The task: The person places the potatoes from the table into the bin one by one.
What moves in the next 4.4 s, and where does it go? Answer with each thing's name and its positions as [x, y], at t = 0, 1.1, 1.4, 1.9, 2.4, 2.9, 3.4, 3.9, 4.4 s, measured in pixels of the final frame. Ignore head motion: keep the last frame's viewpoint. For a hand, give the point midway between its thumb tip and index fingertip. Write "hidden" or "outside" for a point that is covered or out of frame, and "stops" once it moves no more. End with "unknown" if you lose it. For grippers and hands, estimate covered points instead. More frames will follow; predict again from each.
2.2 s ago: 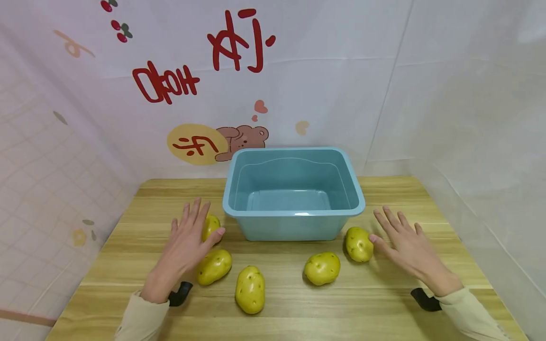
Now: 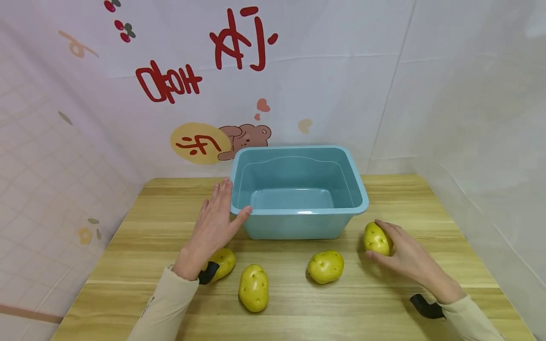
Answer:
yellow potato: [376, 240] [394, 221] [396, 214] [393, 201] [373, 191] [345, 181] [326, 176] [313, 181] [307, 184]
right hand: [374, 238] [393, 219] [396, 211] [393, 197] [373, 189] [342, 180] [321, 174] [306, 179] [301, 184]

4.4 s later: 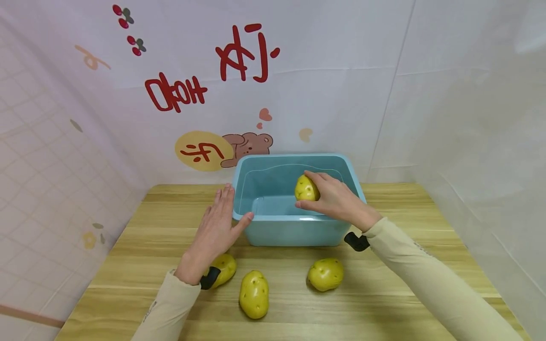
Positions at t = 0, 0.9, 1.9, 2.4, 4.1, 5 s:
yellow potato: [307, 189] [290, 200] stops
right hand: [301, 190] [312, 194] [326, 232] [327, 255] [316, 277] [317, 278]

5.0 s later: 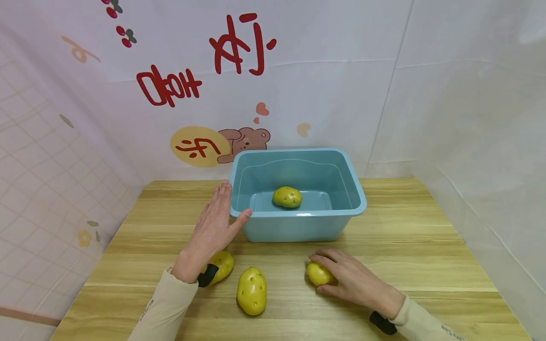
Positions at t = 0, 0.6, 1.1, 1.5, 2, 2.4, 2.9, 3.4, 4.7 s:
yellow potato: [321, 272] [324, 270] [327, 267] [329, 262] [329, 253] [331, 246] [335, 236] [332, 220] [324, 175]
right hand: [315, 276] [317, 273] [319, 269] [319, 263] [320, 254] [322, 247] [328, 236] [326, 222] [317, 173]

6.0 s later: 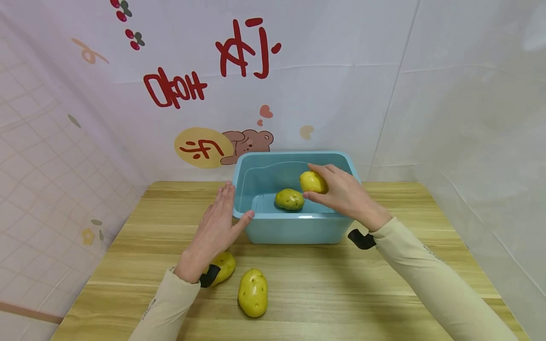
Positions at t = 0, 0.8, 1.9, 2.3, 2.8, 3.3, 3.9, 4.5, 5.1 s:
yellow potato: [314, 183] [256, 209] stops
yellow potato: [253, 293] [253, 293] [253, 293] [253, 293] [251, 294] [251, 294] [259, 295] [271, 286] [282, 271]
right hand: [307, 182] [306, 195] [268, 275] [253, 294] [243, 305] [244, 307] [250, 303] [262, 293] [276, 277]

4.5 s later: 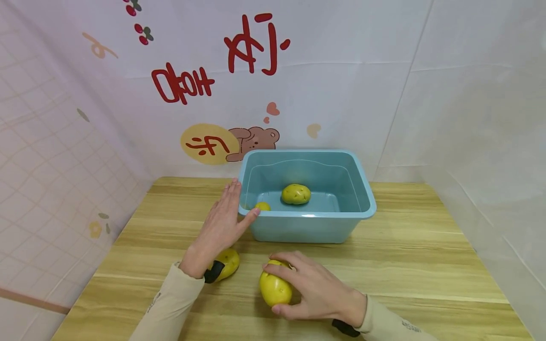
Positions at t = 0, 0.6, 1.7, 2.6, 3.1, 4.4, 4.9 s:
yellow potato: [276, 284] [288, 270] [311, 234] [330, 197] [331, 188] [319, 192] [324, 209]
right hand: [267, 291] [281, 276] [307, 239] [327, 198] [328, 188] [313, 190] [317, 187]

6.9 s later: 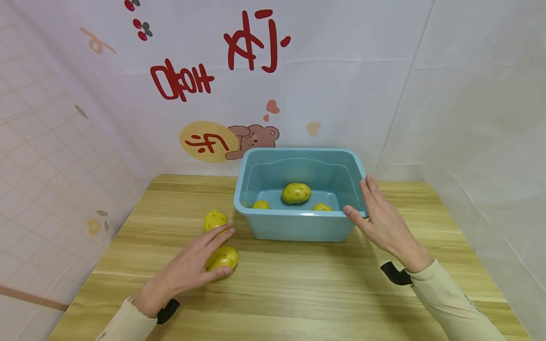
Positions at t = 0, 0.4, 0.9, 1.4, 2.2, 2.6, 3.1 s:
yellow potato: [221, 262] [221, 262] [221, 263] [221, 263] [225, 256] [231, 248] [244, 236]
left hand: [233, 251] [231, 260] [228, 265] [226, 263] [232, 255] [236, 249] [249, 236]

